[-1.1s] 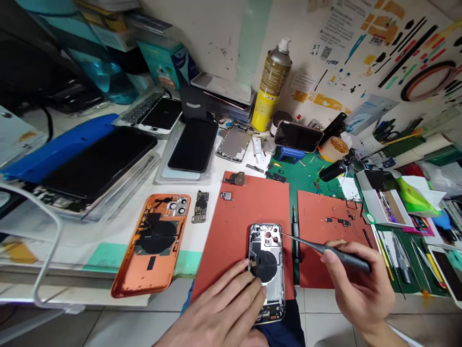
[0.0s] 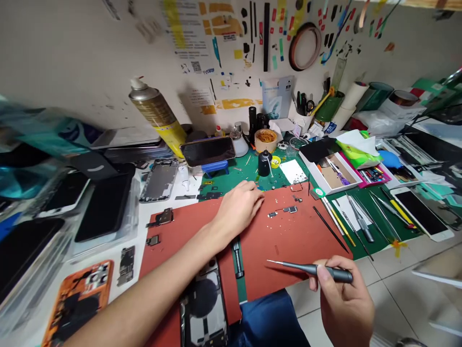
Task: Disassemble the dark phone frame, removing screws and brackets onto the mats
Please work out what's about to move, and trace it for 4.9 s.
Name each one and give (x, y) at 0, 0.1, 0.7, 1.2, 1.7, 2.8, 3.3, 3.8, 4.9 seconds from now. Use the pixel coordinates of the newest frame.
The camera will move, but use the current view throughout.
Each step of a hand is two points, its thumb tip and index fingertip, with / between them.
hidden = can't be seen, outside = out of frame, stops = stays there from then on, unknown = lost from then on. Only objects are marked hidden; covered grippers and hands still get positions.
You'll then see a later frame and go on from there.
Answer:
dark gray precision screwdriver: (318, 270) (319, 271) (322, 274) (296, 281) (267, 288) (231, 285) (228, 288) (229, 282) (231, 285)
left hand: (260, 199)/(262, 204) (263, 197)/(264, 203) (262, 198)/(267, 204) (194, 243)/(197, 249) (191, 266)/(200, 264) (194, 271)/(202, 271) (195, 269)/(202, 271) (194, 265)/(202, 267) (195, 270)/(200, 276)

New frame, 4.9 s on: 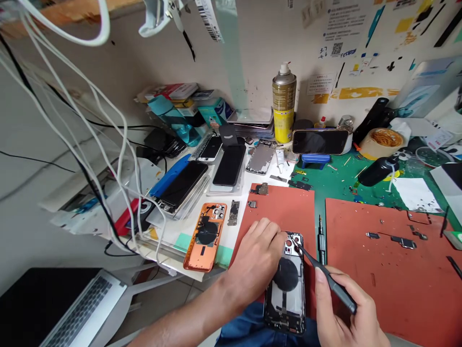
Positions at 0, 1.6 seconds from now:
right hand: (326, 268)/(333, 274) (316, 270)/(325, 273)

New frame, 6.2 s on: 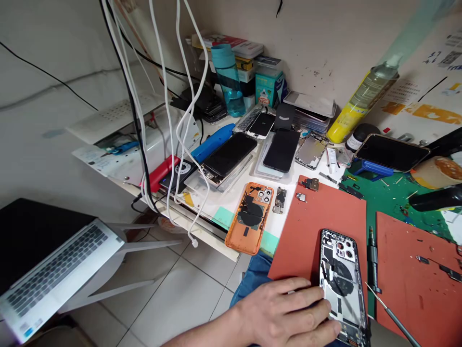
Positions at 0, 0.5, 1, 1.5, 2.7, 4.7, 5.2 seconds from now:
dark gray precision screwdriver: hidden hidden outside outside (417, 257) (396, 241) (396, 243)
left hand: (326, 334)/(338, 329) (315, 326)/(331, 320) (308, 330)/(335, 321) (306, 319)/(328, 317) (310, 314)/(327, 317) (313, 317)/(328, 314) unknown

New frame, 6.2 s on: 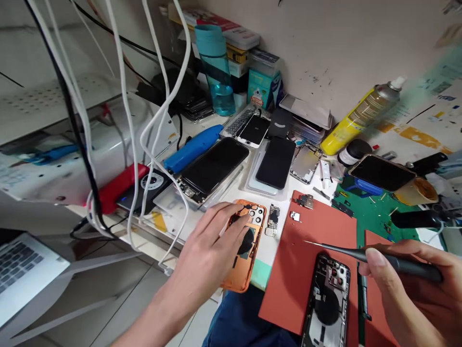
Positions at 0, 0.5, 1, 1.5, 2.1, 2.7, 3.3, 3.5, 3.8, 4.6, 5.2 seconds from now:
dark gray precision screwdriver: (383, 259) (347, 234) (314, 213) (299, 219) (296, 225) (293, 225) (292, 224) (278, 213) (270, 208) (267, 199) (267, 198)
right hand: (362, 260)/(391, 253) (329, 243)/(348, 233) (303, 220)/(315, 206) (289, 221)/(296, 214) (288, 226)/(289, 222) (286, 222)/(289, 231) (285, 224)/(288, 218) (270, 211)/(272, 215) (261, 207)/(262, 211) (262, 204)/(254, 200) (261, 202)/(257, 201)

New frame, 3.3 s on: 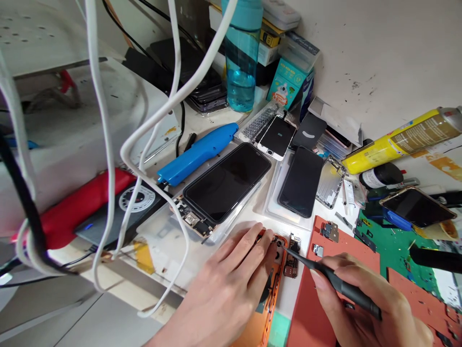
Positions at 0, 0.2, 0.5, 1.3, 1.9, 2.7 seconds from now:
dark gray precision screwdriver: (336, 280) (330, 275) (321, 270) (319, 257) stops
right hand: (322, 274)/(334, 273) (314, 266)/(320, 276) (302, 259)/(310, 273) (307, 258)/(299, 254) (305, 254)/(302, 256) (307, 254)/(304, 259)

